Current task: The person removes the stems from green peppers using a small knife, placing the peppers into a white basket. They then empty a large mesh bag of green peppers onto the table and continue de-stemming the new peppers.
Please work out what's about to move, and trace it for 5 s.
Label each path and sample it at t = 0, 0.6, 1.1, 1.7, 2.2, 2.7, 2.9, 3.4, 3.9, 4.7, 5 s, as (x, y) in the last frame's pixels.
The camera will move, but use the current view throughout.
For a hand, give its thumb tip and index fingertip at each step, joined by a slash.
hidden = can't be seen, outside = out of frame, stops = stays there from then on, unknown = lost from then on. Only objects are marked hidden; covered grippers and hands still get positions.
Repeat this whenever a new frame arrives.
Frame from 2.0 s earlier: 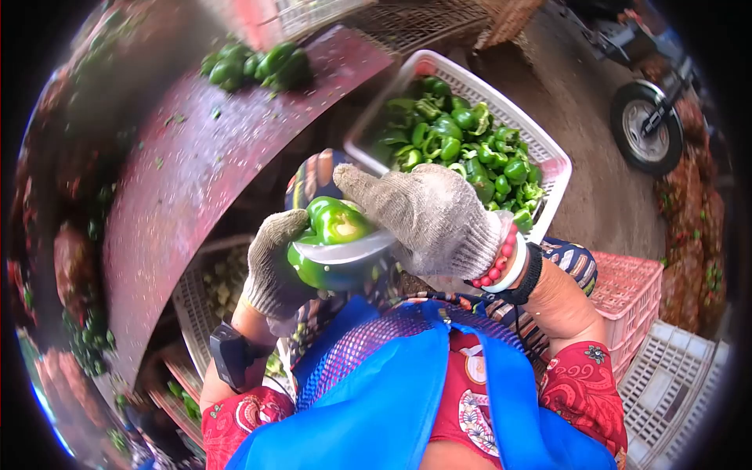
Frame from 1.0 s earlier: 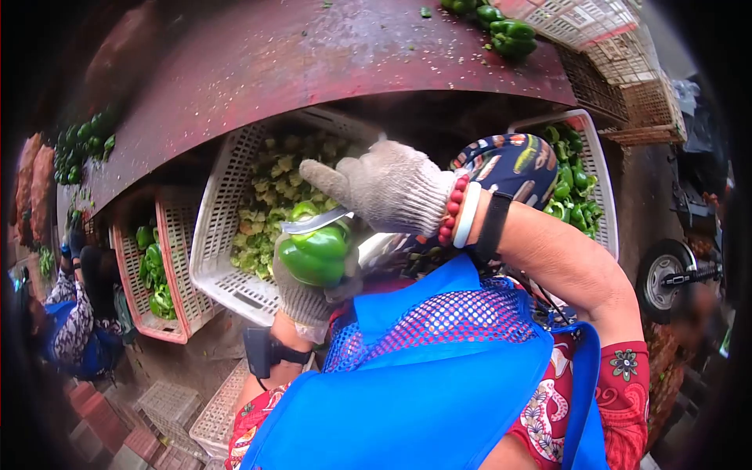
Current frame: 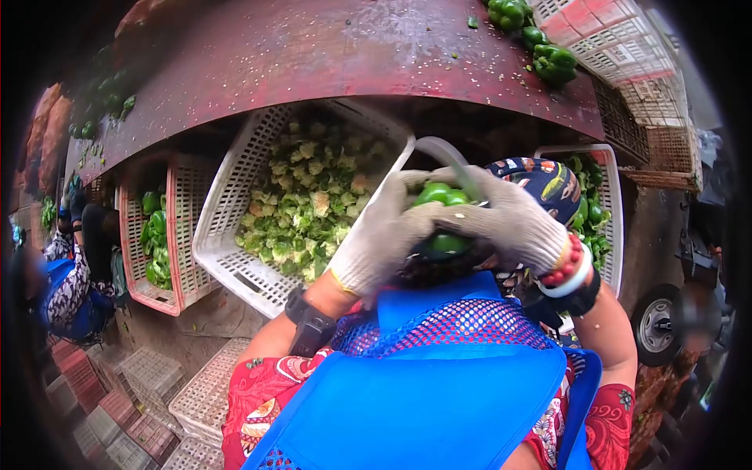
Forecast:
small curved knife: (455, 164) (651, 240) (645, 254) (639, 266) (613, 255) (627, 257) (642, 266) (620, 263) (631, 243) (627, 253) (619, 254)
green bell pepper: (443, 219) (621, 257) (634, 279) (623, 265) (594, 269) (602, 261) (622, 272) hidden hidden hidden hidden
green pepper half: hidden hidden (615, 187) (507, 54) (501, 50) (501, 50) (501, 50) (501, 50) (622, 167) (613, 256) (608, 245)
left hand: (441, 212)/(427, 177) (633, 231)/(629, 224) (634, 175)/(632, 183) (527, 53)/(509, 21) (599, 271)/(598, 250) (604, 239)/(606, 235) (633, 224)/(632, 223) (513, 71)/(491, 33) (633, 155)/(622, 157) (611, 253)/(609, 242) (602, 242)/(603, 236)
right hand: (444, 218)/(442, 185) (637, 265)/(627, 242) (644, 277)/(634, 260) (638, 272)/(624, 251) (612, 258)/(597, 253) (624, 258)/(607, 253) (640, 270)/(625, 263) (612, 262)/(608, 262) (616, 245)/(628, 230) (629, 263)/(612, 239) (621, 253)/(610, 235)

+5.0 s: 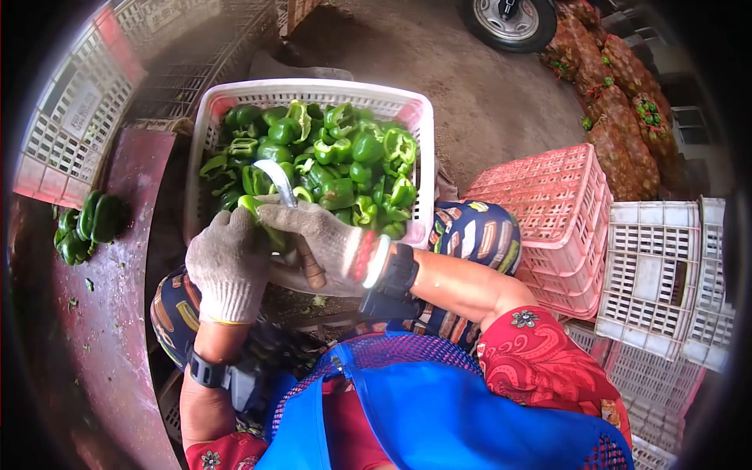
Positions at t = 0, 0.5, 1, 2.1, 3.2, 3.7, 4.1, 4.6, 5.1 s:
small curved knife: (283, 188) (301, 159) (369, 110) (276, 160) (285, 153) (276, 164) (259, 188) (296, 170) (291, 158)
large green bell pepper: (103, 217) (103, 217) (103, 217) (248, 202) (261, 188) (255, 187) (264, 183) (254, 170) (279, 193)
left hand: (260, 227)/(247, 230) (227, 217)/(237, 225) (118, 327)/(108, 329) (236, 216)/(220, 168) (233, 187)/(259, 175) (238, 200)/(255, 175) (270, 204)/(236, 181) (251, 193)/(235, 166) (264, 209)/(256, 172)
right hand: (268, 207)/(253, 205) (297, 181)/(275, 186) (350, 121)/(347, 125) (267, 191)/(253, 185) (268, 175)/(275, 167) (263, 200)/(275, 144) (292, 206)/(285, 140) (304, 205)/(304, 141) (277, 217)/(266, 149)

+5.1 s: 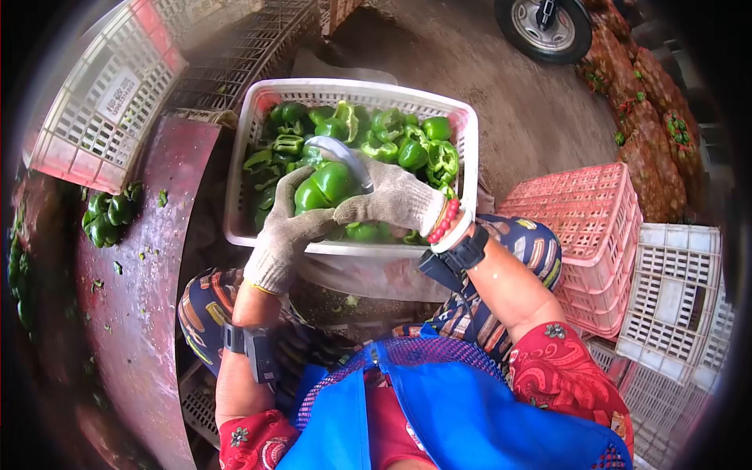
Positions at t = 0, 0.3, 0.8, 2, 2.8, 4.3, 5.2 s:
small curved knife: (349, 161) (368, 158) (386, 142) (357, 160) (368, 144) (354, 179) (323, 165)
large green bell pepper: (328, 193) (331, 197) (343, 168) (333, 176) (350, 174) hidden hidden
green bell pepper: (101, 229) (101, 229) (101, 229) (101, 229) (101, 229) (101, 229) (122, 264)
pale pepper core: hidden hidden hidden (305, 185) (291, 182) (171, 377) hidden
left hand: (319, 210)/(310, 172) (314, 215)/(318, 175) (285, 175)/(270, 173) (318, 172)/(308, 169) (271, 163)/(302, 182) (187, 385)/(187, 372) (115, 247)/(115, 244)
right hand: (333, 218)/(322, 150) (350, 205)/(333, 162) (357, 178)/(345, 145) (320, 199)/(326, 159) (340, 187)/(339, 146) (349, 208)/(356, 196) (320, 191)/(317, 199)

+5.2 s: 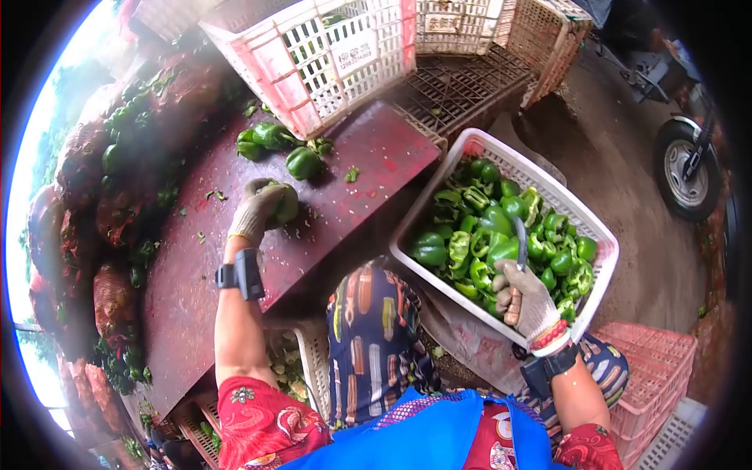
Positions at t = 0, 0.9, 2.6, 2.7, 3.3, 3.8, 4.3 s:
small curved knife: (522, 244) (538, 247) hidden (606, 261) (568, 253) (561, 260) hidden
green bell pepper: (278, 203) (518, 253) (505, 243) (495, 230) (546, 283) (541, 286) (550, 299)
left hand: (280, 183)/(275, 179) (499, 253)/(492, 242) (473, 218)/(490, 214) (487, 233)/(482, 210) (534, 277)/(531, 249) (531, 283)/(516, 272) (532, 266)/(534, 267)
right hand: (512, 264)/(500, 266) (531, 277)/(555, 240) (596, 278)/(562, 265) (587, 285)/(567, 273) (558, 285)/(544, 254) (534, 291)/(522, 268) (537, 299)/(528, 266)

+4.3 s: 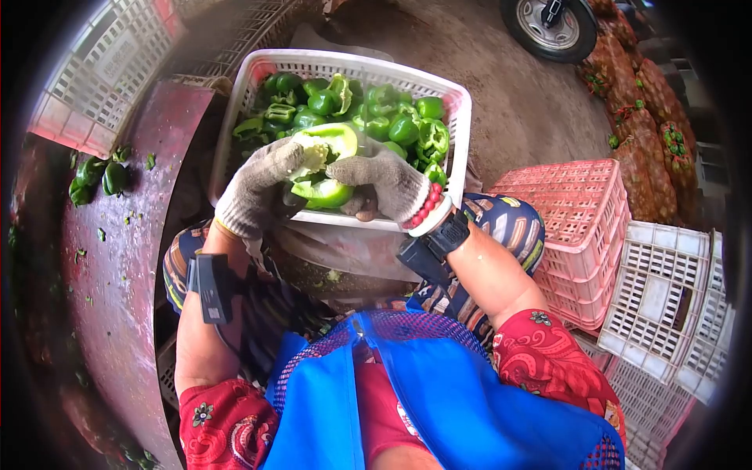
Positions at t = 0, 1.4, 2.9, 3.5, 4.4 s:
small curved knife: hidden (419, 96) (375, 151) (333, 120) (337, 115)
green bell pepper: (325, 164) (376, 123) hidden hidden hidden
green bell pepper: (115, 179) (115, 179) (115, 179) (106, 178) (316, 154)
pale pepper core: (309, 153) (295, 124) (237, 210) hidden hidden
left hand: (297, 142)/(322, 142) (302, 131)/(313, 119) (227, 215)/(241, 213) (118, 189)/(106, 162) (295, 166)/(306, 156)
right hand: (326, 173)/(311, 145) (378, 125)/(368, 126) (381, 185)/(390, 154) (324, 148)/(330, 153) (315, 199)/(312, 115)

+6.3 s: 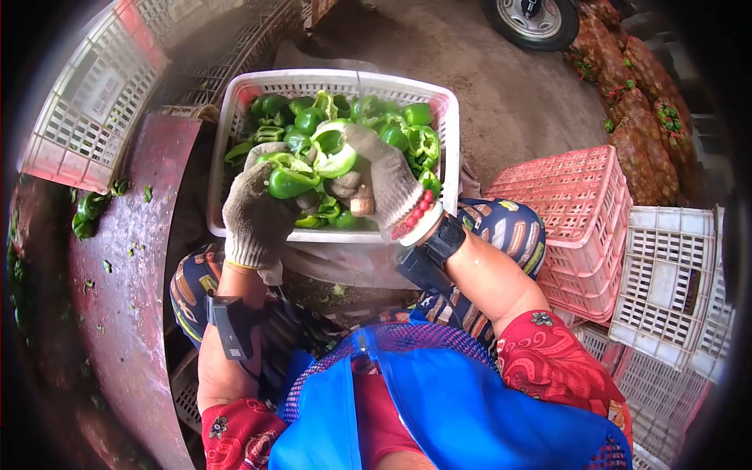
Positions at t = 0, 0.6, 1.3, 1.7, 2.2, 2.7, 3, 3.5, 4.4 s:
small curved knife: (360, 112) (356, 117) (337, 140) (344, 141) (362, 235) (376, 364) (397, 334) (404, 172) (312, 156)
green bell pepper: (310, 162) (331, 147) (314, 173) (312, 183) (324, 195) (317, 367) (347, 331) hidden hidden
small green bell pepper: (92, 206) (92, 206) (92, 206) (92, 206) (92, 206) (92, 206) (92, 206) (92, 206) (119, 226)
left hand: (310, 177)/(292, 153) (317, 159)/(299, 126) (320, 183)/(297, 189) (304, 177)/(307, 186) (312, 195)/(298, 209) (288, 331)/(299, 333) (320, 305)/(310, 316) (196, 373)/(186, 374) (131, 228)/(117, 214)
right hand: (350, 130)/(324, 149) (338, 149)/(330, 149) (317, 185)/(322, 168) (324, 176)/(316, 181) (327, 187)/(322, 208) (319, 343)/(318, 340) (348, 292)/(348, 311) (411, 207)/(424, 196) (314, 186)/(322, 193)

